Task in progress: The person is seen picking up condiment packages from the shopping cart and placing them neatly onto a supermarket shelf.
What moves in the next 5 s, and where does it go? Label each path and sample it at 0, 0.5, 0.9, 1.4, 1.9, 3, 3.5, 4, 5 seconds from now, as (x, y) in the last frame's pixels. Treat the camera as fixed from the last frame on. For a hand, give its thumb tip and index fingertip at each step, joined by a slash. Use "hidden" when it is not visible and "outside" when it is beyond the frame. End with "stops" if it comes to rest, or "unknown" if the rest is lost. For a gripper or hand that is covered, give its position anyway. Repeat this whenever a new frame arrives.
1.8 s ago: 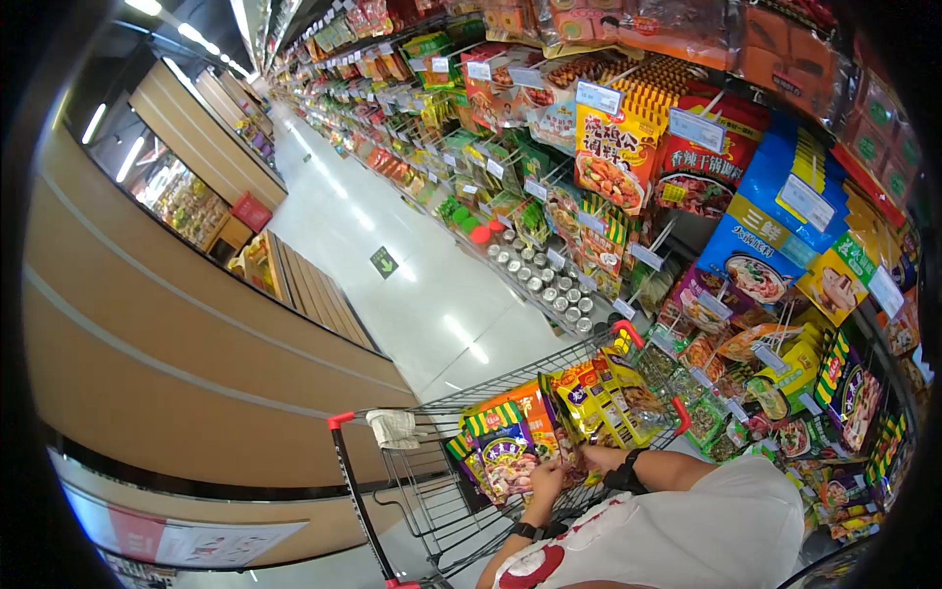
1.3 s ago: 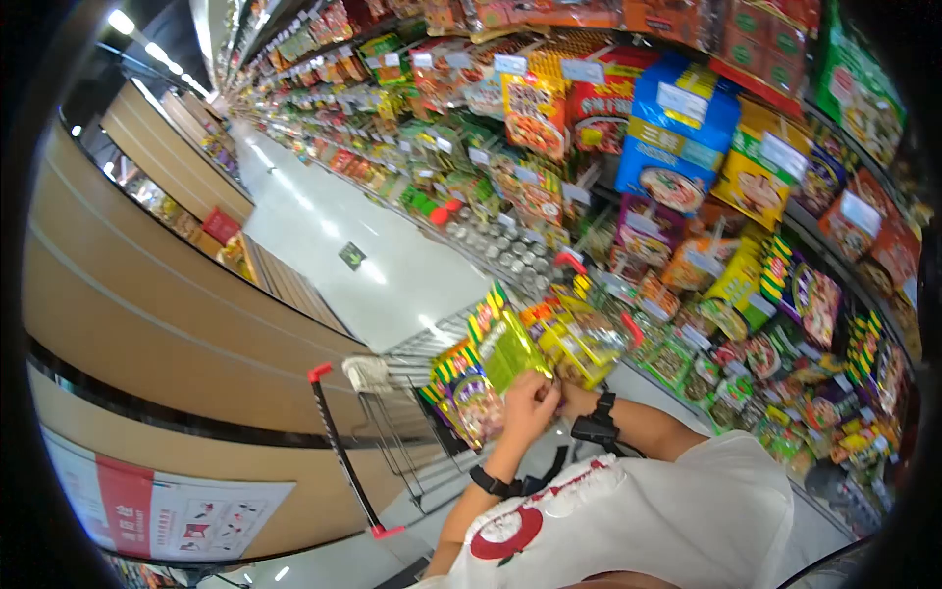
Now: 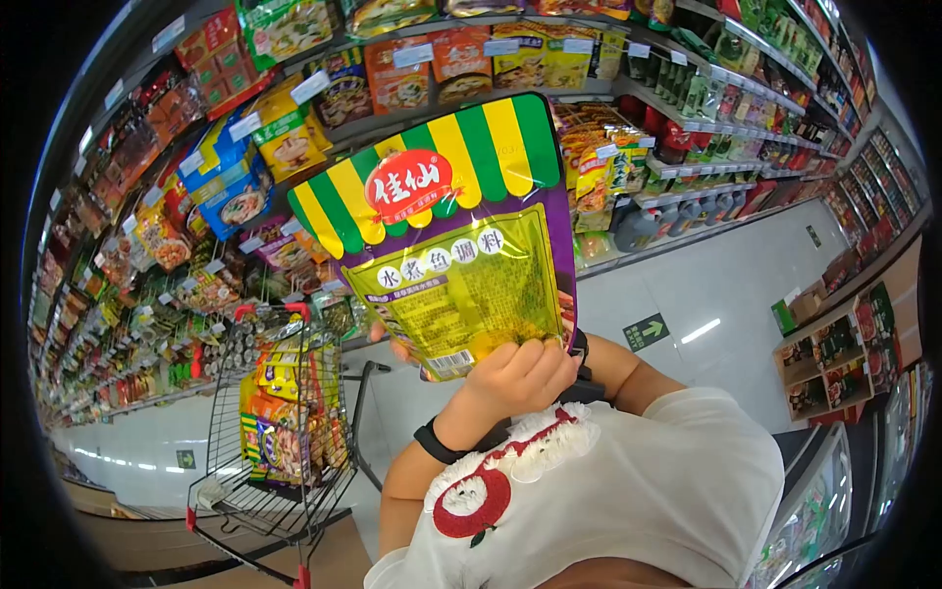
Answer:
purple fish seasoning packet with striped top: (445, 240) (522, 219) (562, 255) (538, 210) (499, 139) (511, 128) (508, 126) (508, 125) (512, 117)
left hand: (571, 354)/(555, 361) (634, 312)/(625, 313) (584, 261)/(580, 254) (533, 189)/(535, 187) (484, 120)/(484, 119) (528, 116)/(538, 120) (528, 111)/(543, 115) (530, 114)/(544, 119) (495, 278)/(499, 281)
right hand: (490, 332)/(477, 317) (541, 274)/(524, 271) (586, 233)/(575, 239) (566, 183)/(571, 175) (556, 119)/(555, 107) (548, 98)/(555, 87) (545, 100)/(551, 85) (547, 98)/(558, 85) (529, 218)/(530, 226)

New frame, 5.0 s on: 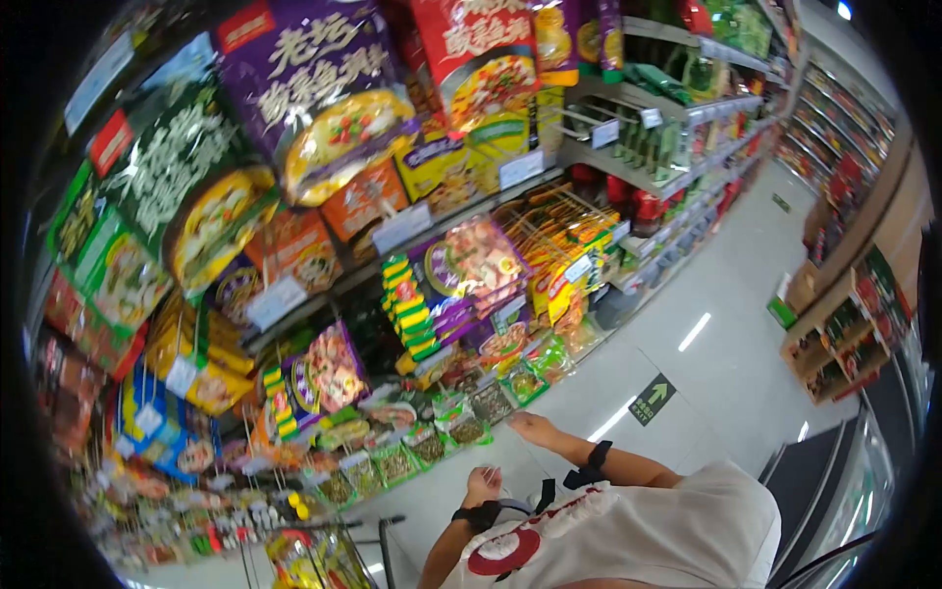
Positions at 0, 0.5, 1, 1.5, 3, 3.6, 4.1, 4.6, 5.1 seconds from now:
left hand: (487, 468)/(492, 467) (438, 571)/(444, 567) outside outside outside outside outside outside outside
right hand: (509, 420)/(511, 417) (462, 520)/(468, 522) outside outside outside outside outside outside outside

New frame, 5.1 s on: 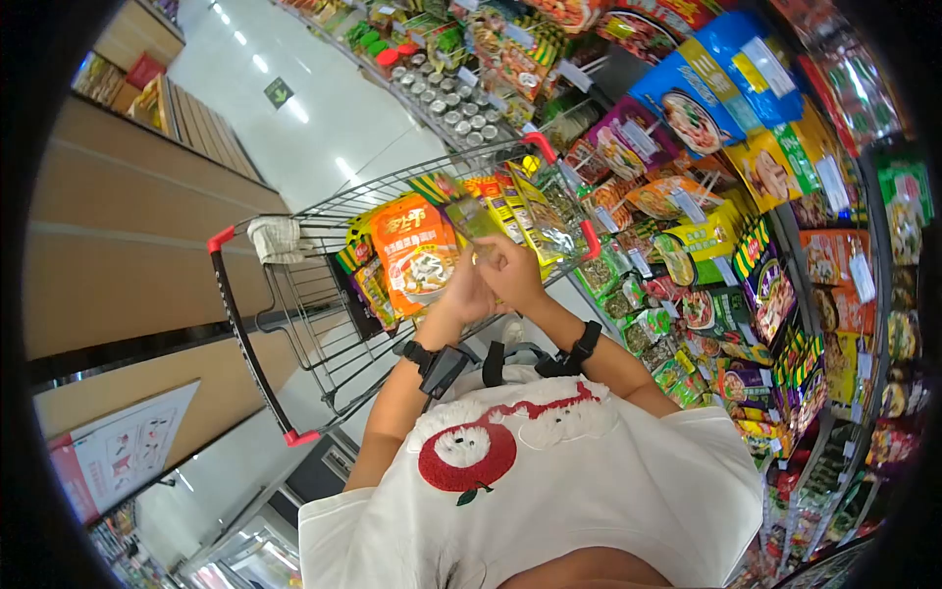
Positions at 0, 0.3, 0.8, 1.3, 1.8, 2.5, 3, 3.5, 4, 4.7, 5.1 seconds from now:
purple fish seasoning packet with striped top: (468, 215) (432, 222) (416, 232) (420, 235) (421, 233) hidden hidden hidden hidden hidden hidden
purple fish seasoning packets with striped tops: (365, 283) (365, 283) (355, 268) (367, 268) (345, 277) (505, 246) (479, 238) (434, 245) (428, 238) (438, 239) (438, 239)
left hand: (468, 243)/(513, 252) (447, 253)/(475, 262) (364, 278)/(339, 268) (359, 277)/(355, 282) (341, 289)/(336, 287) (432, 262)/(457, 221) (432, 227)/(450, 221) (409, 269)/(406, 260) (441, 258)/(416, 247) (702, 417)/(704, 401) (791, 388)/(790, 366)
right hand: (484, 262)/(480, 243) (441, 259)/(445, 244) (407, 276)/(408, 248) (417, 285)/(421, 256) (392, 266)/(395, 253) (598, 329)/(593, 273) (542, 248)/(531, 227) (450, 246)/(463, 236) (498, 273)/(497, 268) (694, 455)/(692, 449) (754, 464)/(753, 458)

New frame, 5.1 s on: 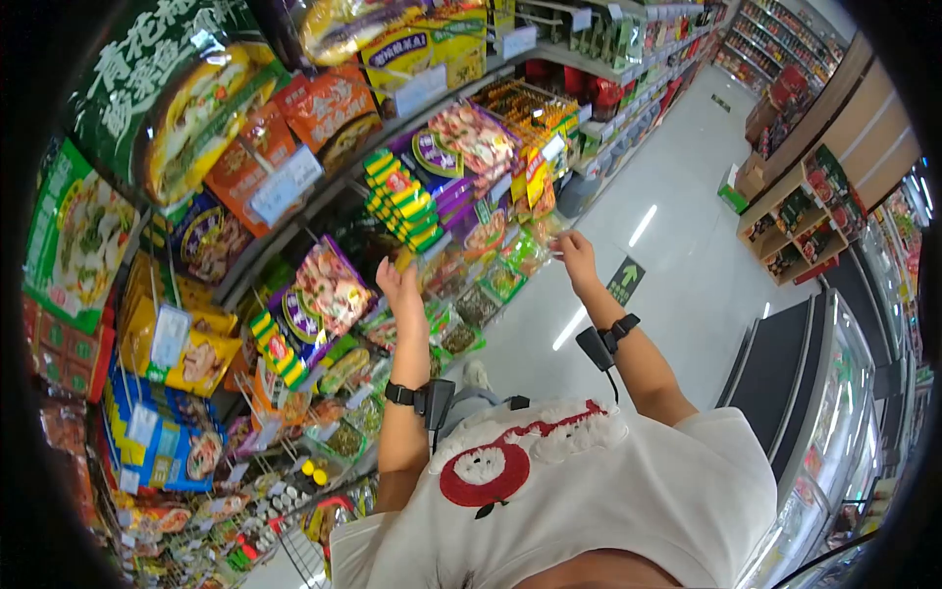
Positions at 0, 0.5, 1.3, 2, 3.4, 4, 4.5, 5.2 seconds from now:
purple fish seasoning packet with striped top: (445, 159) (447, 164) (447, 166) (420, 284) (361, 580) stops
left hand: (409, 263)/(387, 257) (374, 200)/(375, 208) (408, 180)/(406, 182) (397, 337)/(391, 329) outside outside (439, 543)/(422, 549) (486, 256)/(468, 241)
right hand: (562, 238)/(553, 238) (518, 125)/(512, 135) (501, 123)/(489, 120) (472, 215)/(447, 199) (341, 566)/(348, 575) (345, 565)/(357, 566) (410, 518)/(409, 520) (530, 189)/(525, 186)

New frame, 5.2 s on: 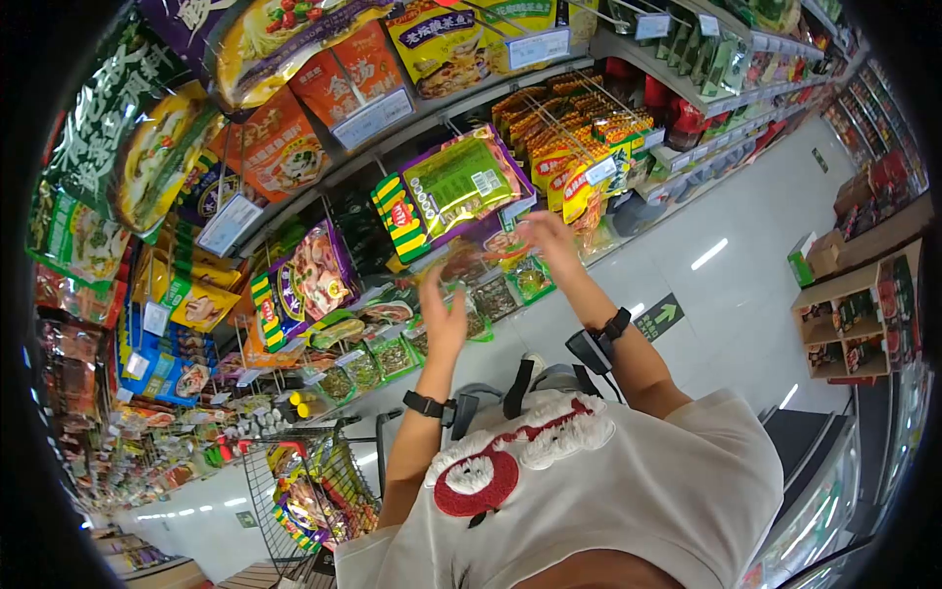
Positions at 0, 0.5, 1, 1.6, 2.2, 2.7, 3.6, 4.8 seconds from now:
purple and olive seasoning packets with striped tops: (450, 191) (443, 194) (445, 190) (452, 190) (511, 243) (442, 414) (350, 583) (306, 519)
left hand: (456, 292)/(441, 272) (390, 228)/(378, 222) (399, 217)/(397, 222) (405, 206)/(397, 211) (495, 270)/(486, 265) (449, 510)/(437, 515) outside (309, 560)/(305, 566)
right hand: (530, 228)/(528, 222) (494, 172)/(512, 164) (486, 171)/(511, 170) (512, 167)/(529, 172) (578, 220)/(581, 221) (476, 358)/(457, 346) (324, 556)/(336, 555) (288, 500)/(295, 495)

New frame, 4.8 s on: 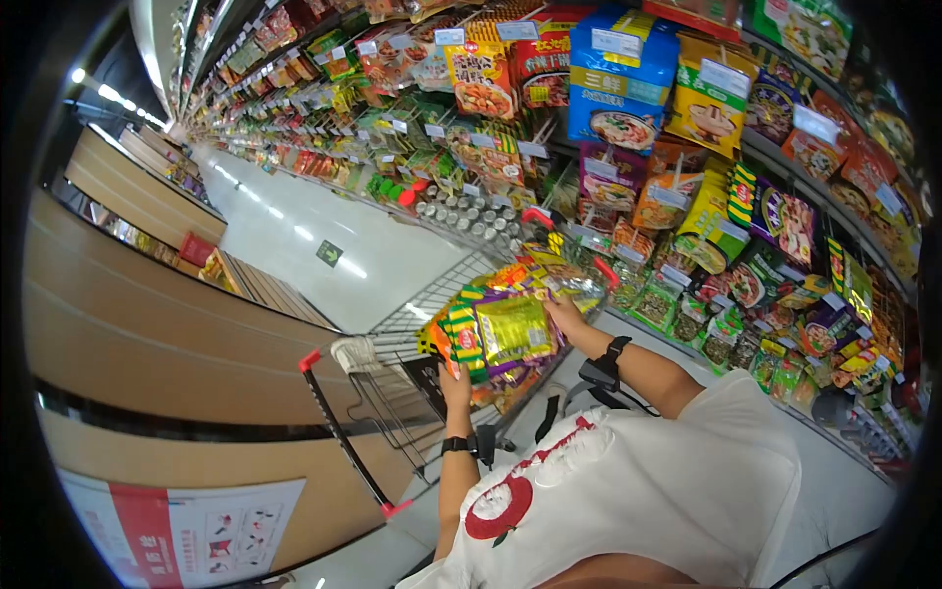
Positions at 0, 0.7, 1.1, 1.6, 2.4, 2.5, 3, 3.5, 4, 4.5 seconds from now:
purple and olive seasoning packets with striped tops: (852, 284) (852, 284) (852, 284) (852, 284) (853, 282) (849, 283) (859, 280) (890, 294) (854, 335) (712, 386)
left hand: (466, 366)/(440, 362) (575, 457)/(545, 444) (749, 402)/(742, 380) (839, 379)/(840, 354) (850, 266)/(839, 262) (841, 262)/(834, 261) (862, 258)/(860, 257) (908, 293)/(908, 282) (884, 350)/(883, 331) (722, 417)/(718, 400)
right hand: (545, 304)/(546, 307) (695, 413)/(684, 409) (809, 440)/(801, 430) (854, 419)/(850, 412) (874, 307)/(871, 311) (871, 303)/(867, 312) (868, 301)/(862, 305) (892, 300)/(889, 287) (860, 337)/(841, 321) (743, 348)/(723, 344)

